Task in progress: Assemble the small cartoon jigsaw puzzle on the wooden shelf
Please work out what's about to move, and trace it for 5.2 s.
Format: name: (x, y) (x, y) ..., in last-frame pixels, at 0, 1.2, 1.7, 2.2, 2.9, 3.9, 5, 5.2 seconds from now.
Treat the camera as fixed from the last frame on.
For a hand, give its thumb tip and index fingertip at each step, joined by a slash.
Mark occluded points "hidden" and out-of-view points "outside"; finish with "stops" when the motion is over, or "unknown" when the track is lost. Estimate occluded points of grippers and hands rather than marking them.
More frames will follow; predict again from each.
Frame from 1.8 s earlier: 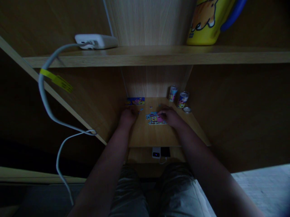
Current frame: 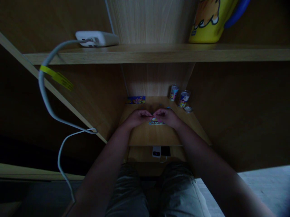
pink and blue jigsaw piece: hidden hidden hidden hidden (141, 119) (146, 121) stops
left hand: (154, 118)/(152, 118) (149, 120)/(149, 119) (150, 120)/(150, 119) (137, 114)/(138, 112) (143, 119)/(144, 117) (145, 124)/(146, 122) (146, 122)/(146, 122) (146, 119)/(147, 120)
right hand: (153, 116)/(154, 117) (155, 118)/(156, 117) (155, 117)/(155, 118) (158, 113)/(159, 116) (158, 113)/(159, 116) (157, 115)/(158, 116) (155, 118)/(157, 117) (158, 114)/(158, 114)

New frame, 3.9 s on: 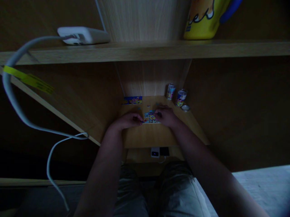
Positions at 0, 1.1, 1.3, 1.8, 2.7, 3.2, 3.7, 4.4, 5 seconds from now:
light blue jigsaw piece: hidden hidden hidden hidden (163, 110) (155, 111) (155, 111) (149, 113) (149, 113)
left hand: (142, 125)/(143, 123) (143, 123)/(143, 123) (143, 120)/(144, 121) (135, 112)/(136, 113) (143, 117)/(148, 117) (143, 113)/(144, 112) (143, 113)/(145, 114) (147, 114)/(148, 113) (148, 115)/(147, 114)
right hand: (154, 115)/(155, 116) (152, 118)/(154, 117) (155, 114)/(155, 114) (168, 110)/(171, 109) (165, 109)/(164, 109) (155, 111)/(156, 110) (154, 113)/(156, 110) (152, 116)/(152, 115) (150, 115)/(151, 115)

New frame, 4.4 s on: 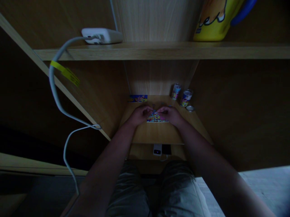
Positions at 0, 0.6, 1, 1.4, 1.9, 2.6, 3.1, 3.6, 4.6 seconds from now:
left hand: (153, 112)/(153, 111) (154, 113)/(152, 112) (151, 115)/(153, 115) (151, 115)/(152, 115) (150, 116)/(151, 114) (152, 116)/(155, 116) (153, 115)/(154, 116) (154, 114)/(153, 114) (150, 118)/(149, 117)

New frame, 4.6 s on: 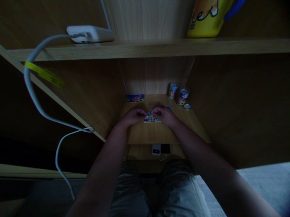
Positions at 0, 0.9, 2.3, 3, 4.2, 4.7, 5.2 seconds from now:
blue patterned jigsaw piece: hidden hidden (140, 107) (140, 107) (140, 107) (147, 107) (152, 111)
left hand: (147, 118)/(146, 117) (147, 119)/(147, 118) (133, 110)/(135, 109) (139, 110)/(142, 107) (141, 109)/(142, 110) (145, 108)/(144, 109) (153, 114)/(150, 112)
right hand: (152, 114)/(151, 115) (152, 115)/(151, 116) (187, 96)/(184, 97) (185, 96)/(182, 99) (177, 97)/(175, 98) (157, 107)/(156, 107) (152, 111)/(153, 111)

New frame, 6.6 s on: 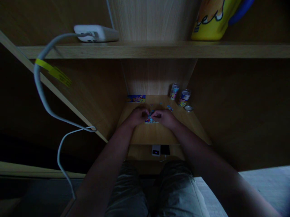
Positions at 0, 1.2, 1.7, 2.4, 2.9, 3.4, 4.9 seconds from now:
small jigsaw corner piece: hidden hidden hidden (141, 110) (141, 110) (145, 112) (147, 113)
left hand: (148, 116)/(149, 116) (147, 116)/(149, 116) (135, 110)/(137, 109) (140, 112)/(141, 112) (140, 109)/(140, 109) (145, 111)/(146, 112) (147, 115)/(148, 116)
right hand: (151, 118)/(151, 119) (152, 119)/(151, 121) (162, 106)/(161, 109) (166, 104)/(164, 107) (159, 110)/(158, 111) (155, 116)/(157, 114) (163, 108)/(162, 108)

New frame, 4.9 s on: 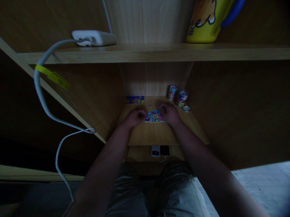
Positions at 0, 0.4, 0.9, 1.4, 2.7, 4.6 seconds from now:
blue and white jigsaw piece: (168, 108) (168, 108) (168, 108) (168, 109) (160, 109) (164, 108)
left hand: (146, 117)/(147, 117) (143, 114)/(144, 115) (143, 114)/(144, 116) (143, 115)/(144, 116) (144, 114)/(145, 115) (149, 109)/(147, 109)
right hand: (162, 108)/(160, 108) (170, 108)/(172, 108) (170, 109)/(173, 111) (169, 109)/(174, 110) (162, 109)/(161, 109) (166, 108)/(165, 108)

